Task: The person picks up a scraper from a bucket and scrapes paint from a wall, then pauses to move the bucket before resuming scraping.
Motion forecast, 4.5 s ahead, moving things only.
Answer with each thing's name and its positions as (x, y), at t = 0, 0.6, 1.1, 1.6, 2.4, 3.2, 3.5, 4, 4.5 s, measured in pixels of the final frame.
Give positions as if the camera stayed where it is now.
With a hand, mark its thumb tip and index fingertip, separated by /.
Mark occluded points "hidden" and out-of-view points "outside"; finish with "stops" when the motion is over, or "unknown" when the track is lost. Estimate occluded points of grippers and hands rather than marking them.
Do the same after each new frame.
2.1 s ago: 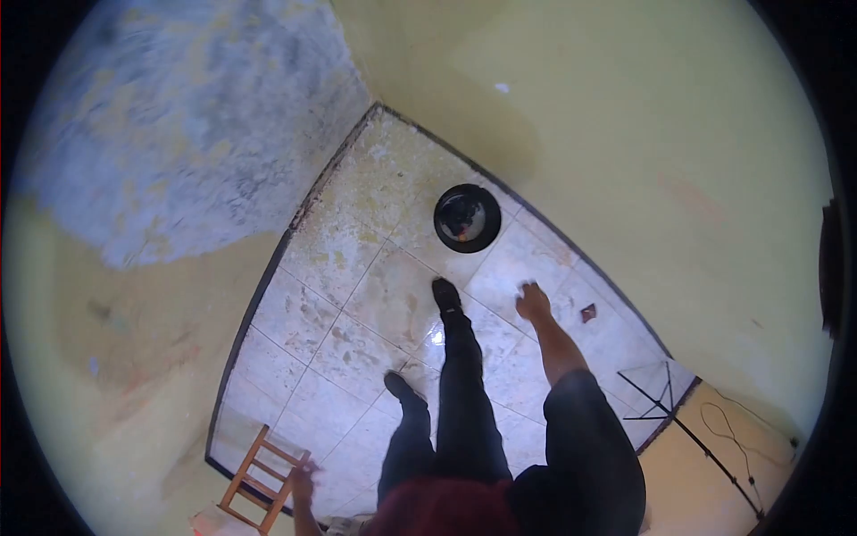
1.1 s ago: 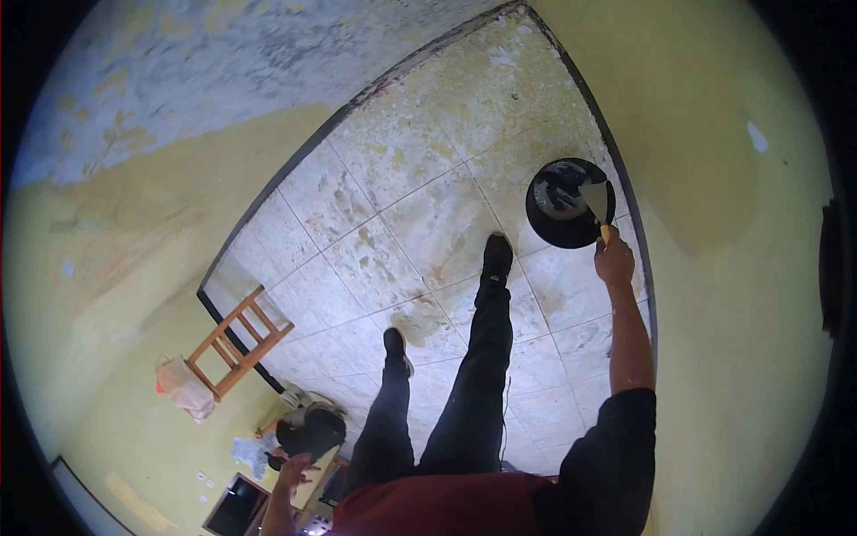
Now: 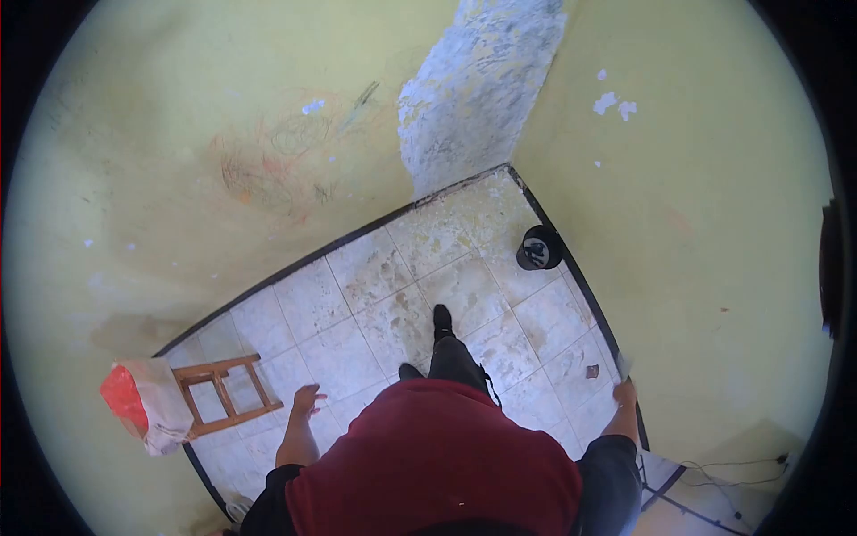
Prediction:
metal paint scraper: (623, 371) (517, 245) (478, 36) (491, 17) (483, 23) (484, 22) (489, 15) (496, 9) (482, 16)
left hand: (318, 386)/(318, 387) (256, 53)/(243, 45) outside stops
right hand: (625, 373)/(629, 375) (506, 254)/(518, 241) (476, 45)/(481, 30) (488, 26)/(490, 12) (485, 30)/(485, 15) (483, 33)/(483, 19) (488, 25)/(489, 10) (490, 20)/(492, 5) (481, 29)/(482, 14)

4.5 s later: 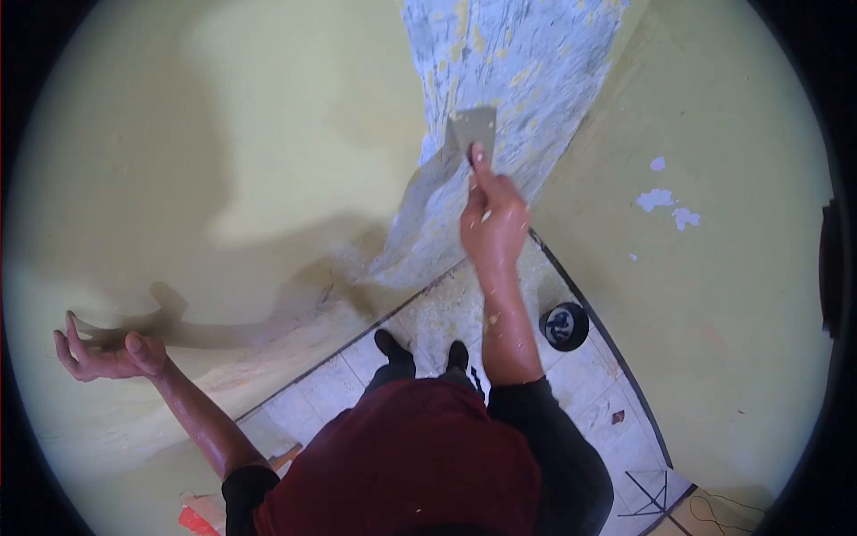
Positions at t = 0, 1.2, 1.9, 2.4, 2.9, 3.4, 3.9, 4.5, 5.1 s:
metal paint scraper: (475, 137) (479, 125) (481, 117) (487, 86) (483, 99) (483, 86) (507, 19) (446, 206) (452, 186)
left hand: (127, 335)/(67, 312) (128, 353)/(64, 325) (131, 353)/(65, 328) (126, 357)/(63, 335) (128, 358)/(64, 332) (131, 368)/(63, 335) unknown
right hand: (478, 189)/(475, 152) (486, 176)/(480, 129) (493, 169)/(484, 130) (484, 147)/(481, 108) (489, 150)/(485, 107) (491, 143)/(484, 98) (518, 93)/(510, 33) (438, 222)/(449, 199) (447, 213)/(456, 182)

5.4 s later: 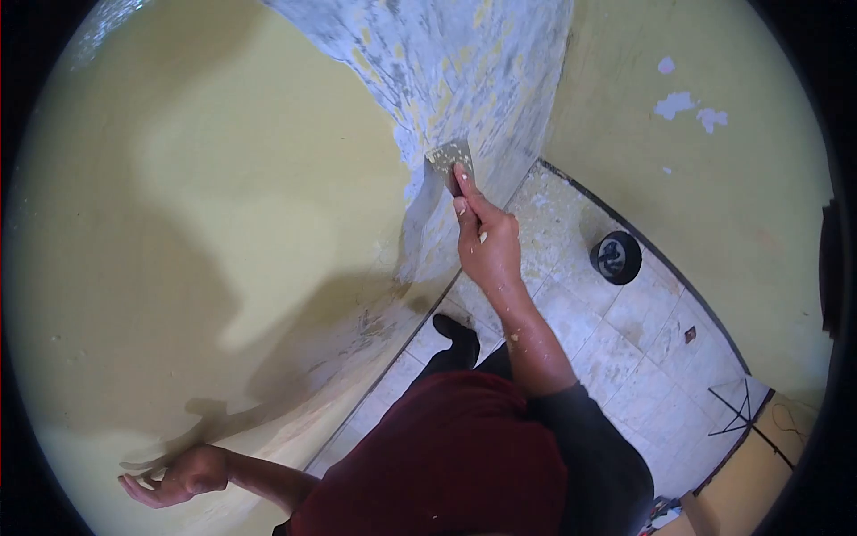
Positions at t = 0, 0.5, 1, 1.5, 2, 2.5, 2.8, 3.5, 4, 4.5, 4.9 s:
metal paint scraper: (455, 166) (465, 127) (472, 101) (470, 113) (465, 128) (449, 93) (454, 129) (463, 167) (471, 143) (464, 160) (487, 108)
right hand: (462, 193)/(458, 156) (470, 166)/(467, 130) (475, 142)/(474, 108) (476, 144)/(476, 117) (476, 162)/(474, 130) (463, 142)/(458, 91) (462, 174)/(458, 126) (462, 198)/(461, 170) (472, 173)/(474, 151) (474, 183)/(471, 150) (487, 148)/(483, 129)

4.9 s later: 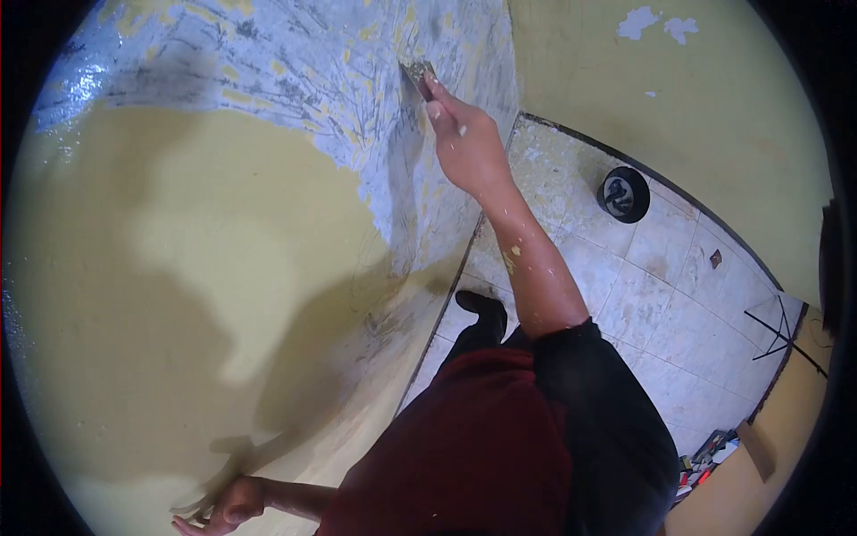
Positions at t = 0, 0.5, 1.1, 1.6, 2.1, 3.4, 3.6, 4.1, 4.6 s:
metal paint scraper: (423, 80) (430, 113) (434, 72) (425, 84) (421, 68) (437, 119) (441, 103) (606, 234) (661, 300)
left hand: (214, 515)/(179, 527) (217, 518)/(170, 519) (220, 517)/(177, 526) (222, 503)/(175, 513) (224, 528)/(170, 522) (225, 518)/(174, 523) (215, 517)/(168, 510) (348, 428)/(318, 430) (458, 414)/(450, 402)
right hand: (435, 123)/(428, 103) (439, 142)/(433, 116) (444, 99)/(440, 79) (438, 112)/(434, 93) (432, 92)/(430, 72) (441, 144)/(438, 121) (452, 120)/(445, 115) (656, 343)/(659, 327) (654, 316)/(659, 292)

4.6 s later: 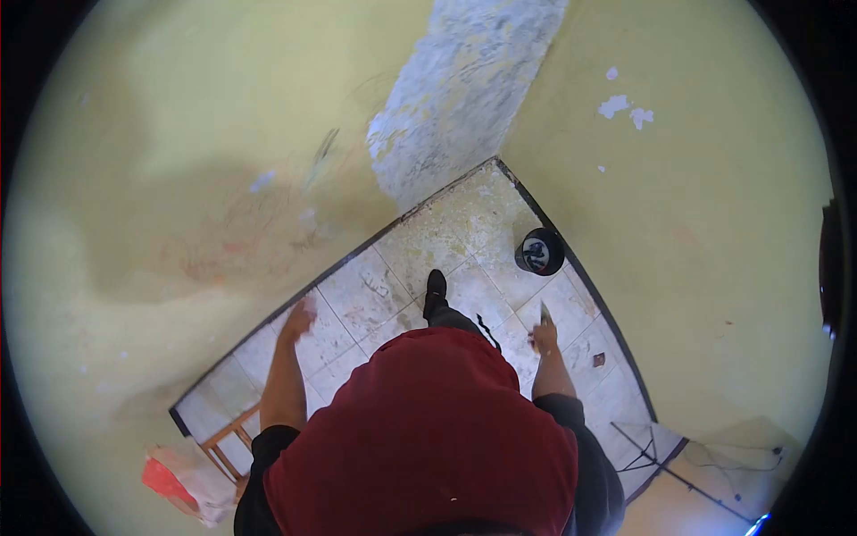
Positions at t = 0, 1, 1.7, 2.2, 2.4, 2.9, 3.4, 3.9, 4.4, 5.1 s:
metal paint scraper: (545, 316) (580, 382) (552, 262) (529, 275) (542, 262) (479, 162) (399, 122) (425, 114) (433, 103) (420, 107)
left hand: (316, 315)/(315, 302) (315, 427)/(286, 403) (389, 420)/(380, 420) (413, 353)/(404, 352) (398, 351)/(397, 351) (320, 288)/(303, 276) (165, 128)/(120, 124) (192, 114)/(151, 102) (184, 141)/(146, 133) (169, 158)/(130, 156)
right hand: (535, 327)/(545, 311) (571, 396)/(579, 378) (550, 273)/(552, 266) (528, 286)/(526, 285) (541, 273)/(545, 275) (477, 177)/(483, 156) (396, 122)/(407, 119) (420, 117)/(424, 119) (422, 111)/(431, 108) (412, 121)/(418, 121)

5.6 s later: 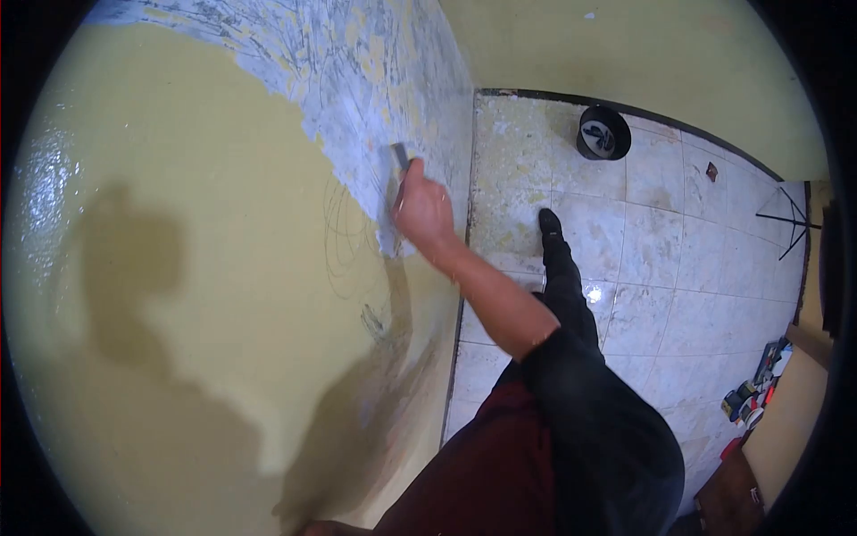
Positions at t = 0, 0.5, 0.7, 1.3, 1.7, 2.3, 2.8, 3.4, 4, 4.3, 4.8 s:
metal paint scraper: (402, 159) (387, 178) (387, 178) (399, 130) (401, 101) (396, 91) (397, 115) (395, 116) (388, 84) (388, 80) (389, 93)
left hand: (279, 505)/(256, 532) (272, 503)/(249, 529) (268, 501)/(245, 529) (256, 504)/(239, 532) (246, 508)/outside (251, 530)/outside outside (256, 529)/outside stops
right hand: (406, 178)/(413, 170) (401, 196)/(404, 179) (406, 193)/(407, 173) (396, 133)/(409, 119) (401, 115)/(410, 105) (398, 111)/(406, 99) (394, 125)/(401, 102) (392, 108)/(402, 98) (381, 89)/(391, 75) (385, 87)/(396, 77) (386, 84)/(397, 78)

